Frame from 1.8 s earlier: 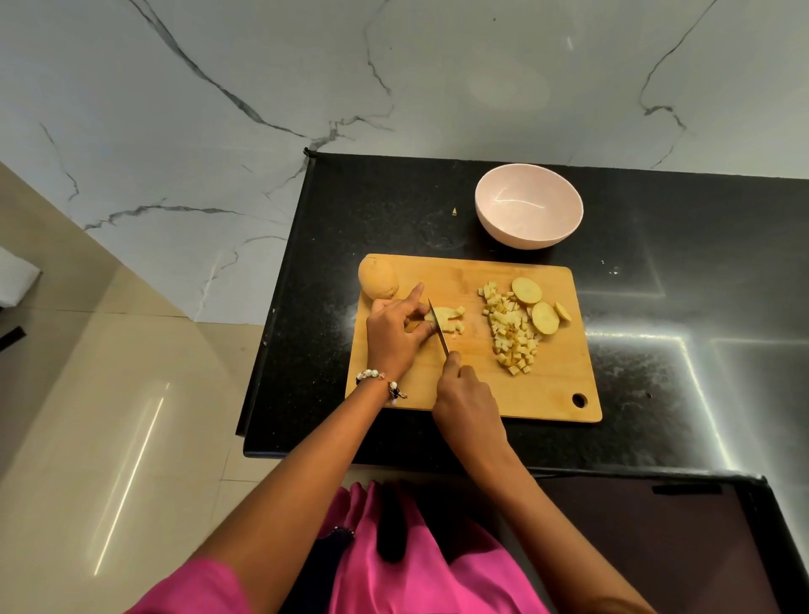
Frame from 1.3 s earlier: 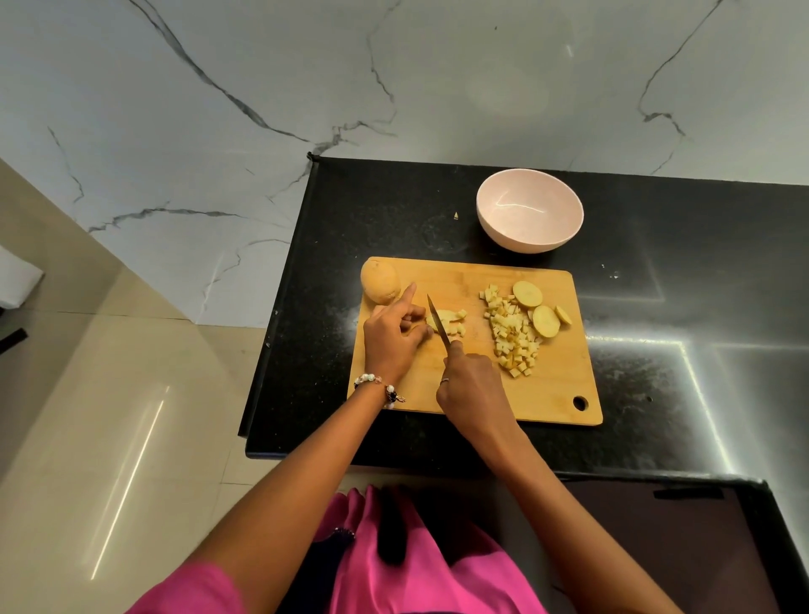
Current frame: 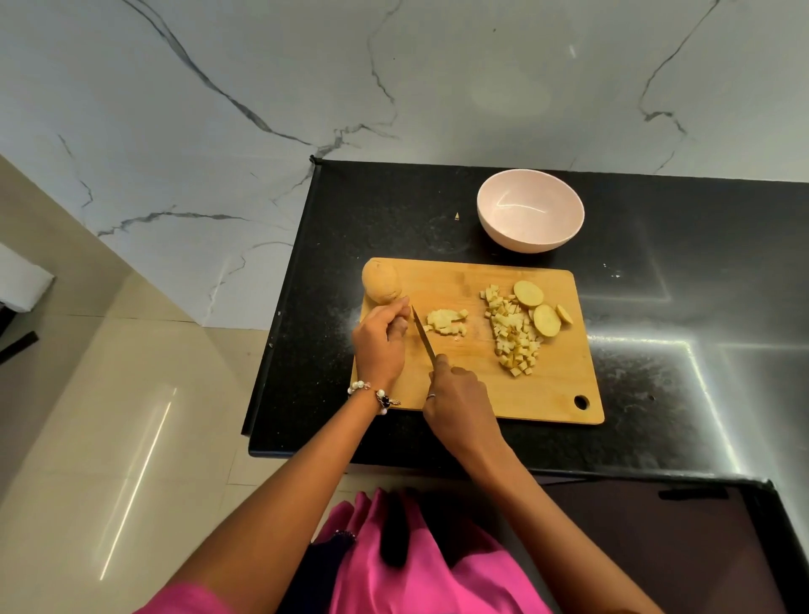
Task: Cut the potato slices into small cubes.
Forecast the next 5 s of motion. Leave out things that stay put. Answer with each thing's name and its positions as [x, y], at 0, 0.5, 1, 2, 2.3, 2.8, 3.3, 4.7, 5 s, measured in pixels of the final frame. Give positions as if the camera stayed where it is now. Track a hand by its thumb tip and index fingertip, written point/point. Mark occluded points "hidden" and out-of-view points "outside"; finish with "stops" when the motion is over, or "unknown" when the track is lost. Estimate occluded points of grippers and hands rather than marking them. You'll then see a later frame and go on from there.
small knife with yellow handle: [429, 347] [479, 335] [524, 333] [595, 336] [586, 327] [554, 313] [481, 330] [453, 342] [448, 336]
bunch of cut potato pieces: [445, 322] [490, 319] [495, 327] hidden hidden hidden hidden hidden hidden
round potato slice: [528, 294] [528, 294] [528, 294] [534, 292] [534, 288] [479, 287] [435, 323] stops
left hand: [399, 319]/[403, 296] [408, 312]/[409, 299] [462, 317]/[506, 306] [537, 294]/[546, 267] [539, 294]/[548, 282] [466, 287]/[467, 279] [421, 322]/[428, 302] [440, 338]/[428, 296] [439, 335]/[428, 293]
right hand: [437, 378]/[441, 342] [491, 371]/[490, 339] [542, 356]/[526, 322] [602, 348]/[591, 343] [594, 338]/[582, 335] [561, 323]/[549, 323] [487, 345]/[486, 332] [468, 378]/[469, 339] [462, 368]/[463, 328]

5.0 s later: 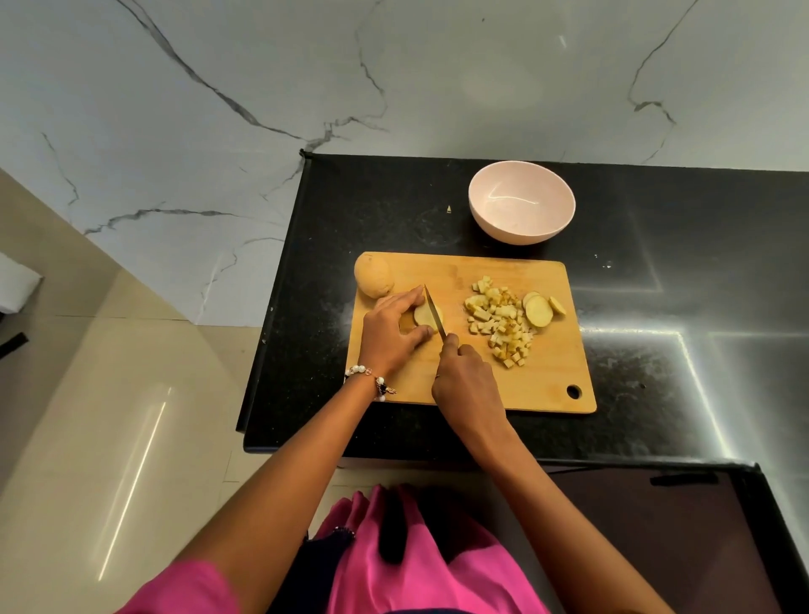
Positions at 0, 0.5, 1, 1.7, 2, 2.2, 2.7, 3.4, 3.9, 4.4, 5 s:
small knife with yellow handle: [441, 329] [439, 328] [448, 349] [442, 353] [439, 334] [433, 331] [440, 357] [426, 327] [456, 338] [480, 325] [464, 324]
left hand: [432, 328]/[420, 287] [431, 327]/[421, 286] [432, 327]/[419, 286] [430, 324]/[411, 282] [423, 326]/[404, 281] [419, 322]/[399, 281] [419, 318]/[392, 279] [417, 318]/[388, 280] [414, 320]/[399, 286] [442, 314]/[416, 302] [442, 323]/[433, 285]
right hand: [456, 360]/[456, 321] [452, 357]/[453, 320] [462, 385]/[463, 343] [463, 411]/[461, 370] [452, 368]/[452, 331] [446, 360]/[448, 323] [456, 393]/[454, 350] [439, 353]/[438, 322] [468, 361]/[464, 358] [491, 342]/[487, 347] [472, 353]/[473, 329]

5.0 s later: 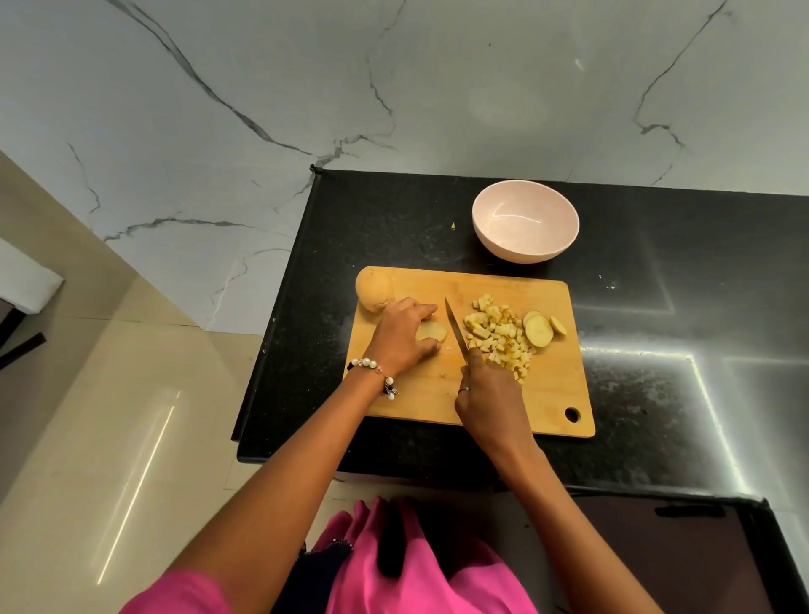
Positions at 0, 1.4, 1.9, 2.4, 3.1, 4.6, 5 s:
small knife with yellow handle: [461, 342] [443, 362] [439, 348] [439, 374] [425, 340] [435, 358] [413, 361]
left hand: [440, 340]/[433, 301] [432, 339]/[428, 304] [425, 343]/[420, 297] [428, 340]/[418, 299] [419, 335]/[410, 294] [409, 329]/[399, 293] [371, 321]/[386, 299]
right hand: [469, 372]/[470, 347] [459, 441]/[461, 395] [448, 379]/[450, 341] [446, 417]/[453, 369] [432, 377]/[436, 346] [444, 397]/[451, 352] [424, 396]/[429, 353]

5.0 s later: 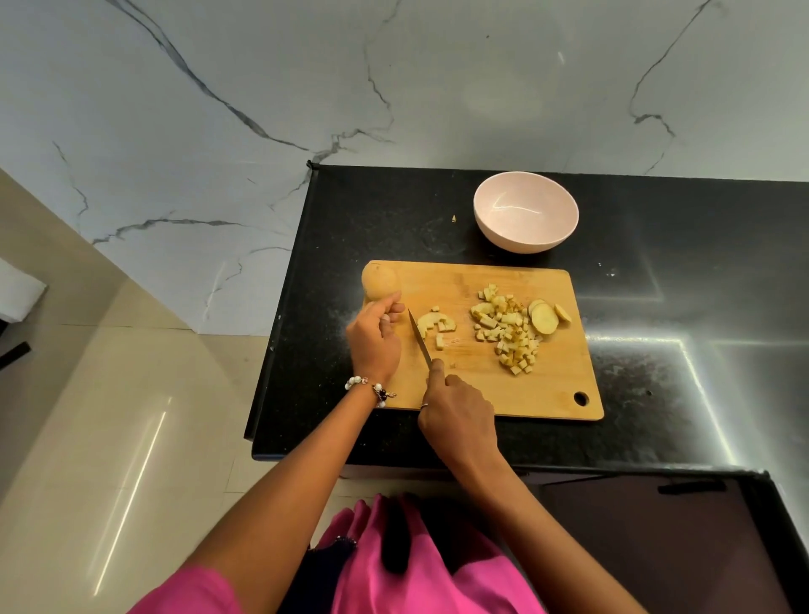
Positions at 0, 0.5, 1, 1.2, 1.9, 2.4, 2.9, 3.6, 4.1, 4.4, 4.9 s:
small knife with yellow handle: [425, 352] [478, 336] [445, 361] [478, 348] [541, 334] [598, 332] [602, 327] [493, 328] [492, 334] [476, 339] [452, 342]
round potato slice: [436, 324] [485, 315] hidden hidden hidden hidden hidden hidden hidden hidden hidden
round potato slice: [545, 319] [545, 319] [545, 319] [545, 319] [545, 319] [545, 319] [544, 307] [431, 326] stops
left hand: [380, 314]/[394, 292] [395, 314]/[406, 297] [390, 318]/[406, 300] [395, 316]/[409, 303] [480, 337]/[524, 314] [540, 314]/[533, 301] [563, 319]/[538, 290] [451, 332]/[419, 314] [421, 325]/[430, 320] [433, 336]/[423, 308] [442, 340]/[432, 307]
right hand: [438, 386]/[440, 344] [490, 369]/[493, 329] [457, 389]/[456, 353] [491, 379]/[494, 341] [574, 375]/[557, 341] [599, 351]/[604, 335] [605, 340]/[597, 332] [501, 339]/[491, 336] [501, 347]/[489, 358] [483, 356]/[484, 338] [461, 367]/[468, 336]

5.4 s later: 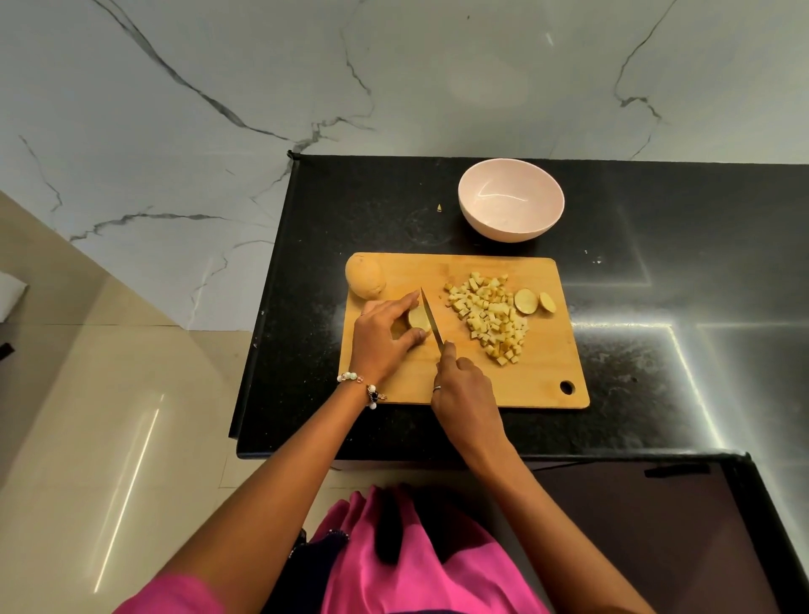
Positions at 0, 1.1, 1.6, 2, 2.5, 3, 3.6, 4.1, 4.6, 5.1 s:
small knife with yellow handle: [437, 334] [441, 343] [433, 335] [437, 359] [429, 333] [436, 365] [420, 327] [428, 341] [419, 330] [452, 345]
left hand: [425, 330]/[415, 291] [425, 328]/[410, 290] [423, 329]/[409, 286] [425, 328]/[410, 289] [416, 328]/[400, 284] [417, 325]/[399, 283] [411, 322]/[392, 281] [411, 322]/[389, 280] [411, 321]/[390, 284] [405, 328]/[420, 289]
right hand: [450, 366]/[453, 327] [451, 371]/[455, 332] [447, 367]/[448, 326] [459, 427]/[456, 385] [441, 365]/[443, 323] [453, 406]/[451, 362] [435, 361]/[436, 323] [442, 373]/[440, 332] [431, 361]/[432, 323] [463, 366]/[460, 348]

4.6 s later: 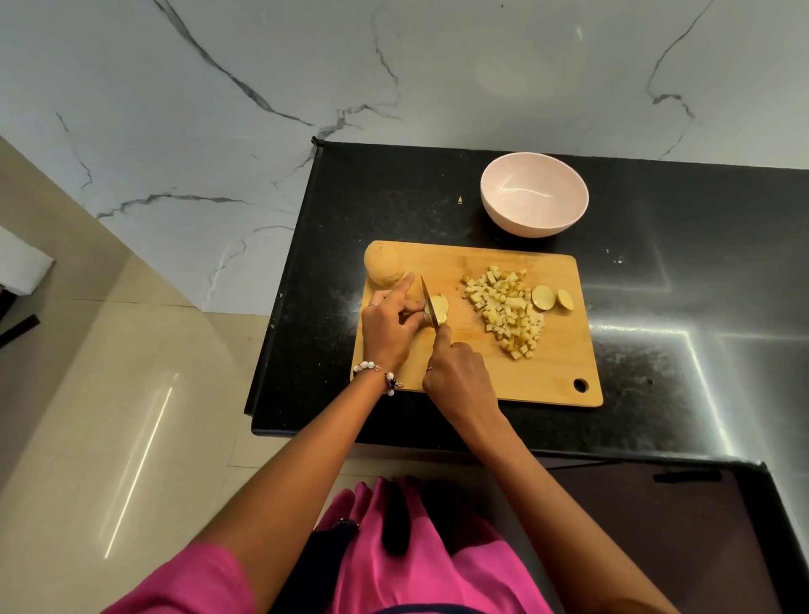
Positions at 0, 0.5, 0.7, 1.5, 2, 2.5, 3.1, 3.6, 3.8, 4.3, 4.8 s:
small knife with yellow handle: [435, 319] [468, 335] [480, 332] [460, 333] [462, 327] [450, 324] [450, 324] [444, 332] [455, 340] [439, 318] [441, 320]
left hand: [427, 311]/[408, 273] [421, 317]/[437, 279] [423, 312]/[451, 289] [426, 322]/[428, 281] [431, 317]/[427, 281] [438, 310]/[429, 281] [433, 313]/[423, 281] stops
right hand: [446, 351]/[448, 313] [478, 356]/[475, 339] [491, 352]/[487, 338] [467, 360]/[471, 325] [471, 350]/[473, 313] [461, 356]/[463, 314] [459, 353]/[463, 314] [463, 374]/[461, 333] [464, 372]/[467, 333] [451, 349]/[451, 307] [454, 353]/[451, 315]

